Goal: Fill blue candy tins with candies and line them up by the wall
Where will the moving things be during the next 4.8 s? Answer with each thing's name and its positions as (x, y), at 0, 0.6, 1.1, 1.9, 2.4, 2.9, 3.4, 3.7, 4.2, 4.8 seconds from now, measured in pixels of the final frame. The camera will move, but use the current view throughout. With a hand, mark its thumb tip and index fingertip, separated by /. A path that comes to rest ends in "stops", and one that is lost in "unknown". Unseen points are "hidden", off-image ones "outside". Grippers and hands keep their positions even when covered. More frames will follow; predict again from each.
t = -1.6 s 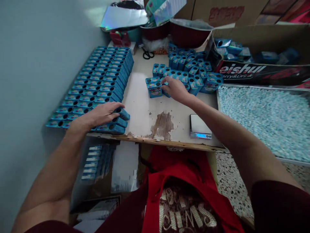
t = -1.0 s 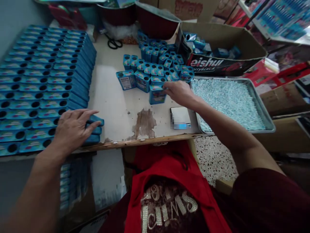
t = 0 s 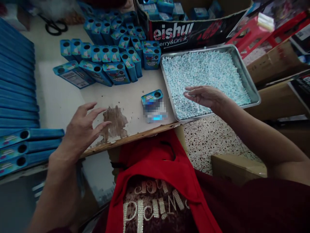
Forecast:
blue candy tin: (153, 101) (153, 101) (152, 100) (151, 100) (151, 100) (151, 100) (152, 99) (153, 98) (51, 106) (33, 123)
blue candy tin: (74, 74) (74, 74) (74, 74) (74, 74) (74, 74) (74, 74) (74, 74) (74, 74) (74, 74) (91, 89)
left hand: (109, 119)/(105, 108) (119, 122)/(120, 116) (118, 122)/(120, 117) (121, 111)/(122, 107) (130, 109)/(129, 103) (153, 108)/(144, 89) (158, 110)/(151, 91) (158, 106)/(155, 92) (59, 104)/(50, 96) (28, 120)/(30, 114)
right hand: (187, 94)/(187, 88) (149, 86)/(156, 82) (149, 98)/(154, 94) (155, 84)/(159, 80) (155, 85)/(157, 79) (152, 84)/(157, 78) (153, 85)/(156, 80) (154, 84)/(155, 79) (87, 71)/(87, 71) (75, 86)/(86, 82)

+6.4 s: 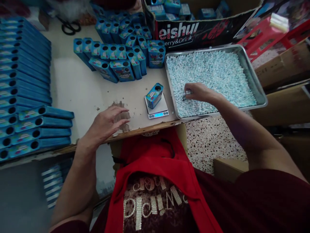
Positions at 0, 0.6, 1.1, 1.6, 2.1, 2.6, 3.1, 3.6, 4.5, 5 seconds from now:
blue candy tin: (155, 95) (153, 95) (184, 70) (190, 72) (170, 69) (156, 97) stops
left hand: (131, 118)/(130, 112) (157, 106)/(145, 96) (175, 68)/(182, 65) (181, 70)/(184, 71) (164, 76)/(155, 65) (147, 107)/(136, 92) (121, 114)/(111, 104) (124, 112)/(116, 102) (142, 110)/(134, 96) (138, 109)/(133, 99)
right hand: (187, 96)/(185, 93) (187, 91)/(189, 89) (184, 60)/(177, 74) (186, 68)/(180, 75) (183, 75)/(180, 75) (178, 78)/(179, 80) (184, 89)/(187, 86) (163, 82)/(168, 83) (164, 90)/(157, 91) (169, 82)/(164, 81)

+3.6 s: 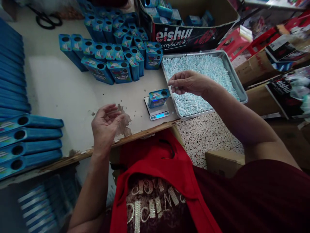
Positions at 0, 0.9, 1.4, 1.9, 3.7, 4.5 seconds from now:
blue candy tin: (158, 98) (158, 98) (159, 98) (159, 98) (37, 116) (26, 111)
blue candy tin: (120, 71) (120, 71) (120, 71) (120, 71) (133, 83) (158, 98)
left hand: (125, 115)/(115, 106) (143, 112)/(134, 98) (139, 111)/(134, 101) (136, 108)/(129, 98) (51, 107)/(42, 106) (101, 107)/(96, 99)
right hand: (165, 84)/(170, 84) (166, 91)/(159, 93) (171, 83)/(166, 83) (172, 111)/(171, 114) (139, 77)/(140, 79) (190, 106)/(190, 94)

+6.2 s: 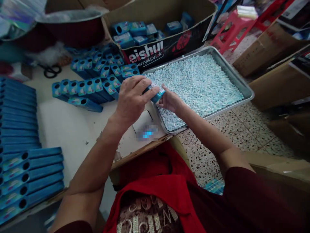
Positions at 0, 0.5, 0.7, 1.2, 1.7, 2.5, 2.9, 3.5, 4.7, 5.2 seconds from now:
blue candy tin: (155, 93) (153, 87) (136, 96) (136, 120) (137, 119) (137, 119) (138, 118) (35, 116) hidden (30, 146)
left hand: (148, 90)/(156, 89) (148, 90)/(147, 82) (139, 100)/(129, 93) (139, 126)/(126, 116) (94, 147)/(83, 142) (118, 136)/(104, 128) (145, 122)/(132, 110) (38, 117)/(31, 106) (70, 137)/(65, 127) (136, 126)/(126, 112)

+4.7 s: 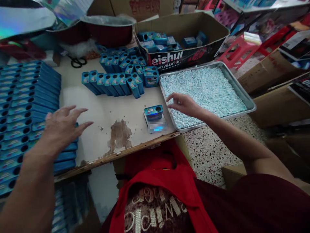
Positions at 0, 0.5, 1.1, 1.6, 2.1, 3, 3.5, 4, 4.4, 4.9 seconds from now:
blue candy tin: (154, 113) (154, 113) (153, 112) (177, 93) (182, 95) (152, 114) stops
left hand: (91, 120)/(87, 111) (147, 121)/(141, 106) (155, 117)/(150, 107) (175, 99)/(176, 87) (180, 100)/(180, 90) (155, 117)/(145, 109) (130, 128)/(121, 122) (127, 133)/(118, 127) (128, 136)/(122, 130) (139, 129)/(131, 122)
right hand: (168, 108)/(168, 105) (181, 110)/(177, 104) (180, 94)/(181, 95) (204, 58)/(192, 71) (216, 57)/(198, 75) (188, 102)/(188, 103) (179, 111)/(182, 107) (165, 107)/(170, 101) (157, 103)/(160, 97) (155, 110)/(157, 104)

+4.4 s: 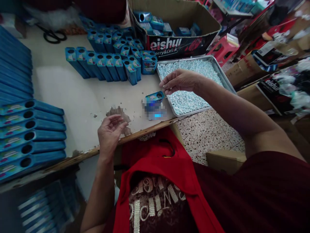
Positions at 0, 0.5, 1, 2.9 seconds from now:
blue candy tin: (155, 100) (154, 100) (123, 72) (26, 96)
blue candy tin: (149, 65) (149, 65) (147, 65) (157, 102)
bunch of blue candy tins: (107, 57) (107, 57) (107, 57) (113, 61)
left hand: (128, 123)/(119, 117) (139, 115)/(129, 109) (125, 80)/(121, 66) (56, 35)/(79, 54)
right hand: (158, 88)/(162, 82) (156, 96)/(159, 89) (148, 74)/(139, 67) (140, 34)/(137, 34)

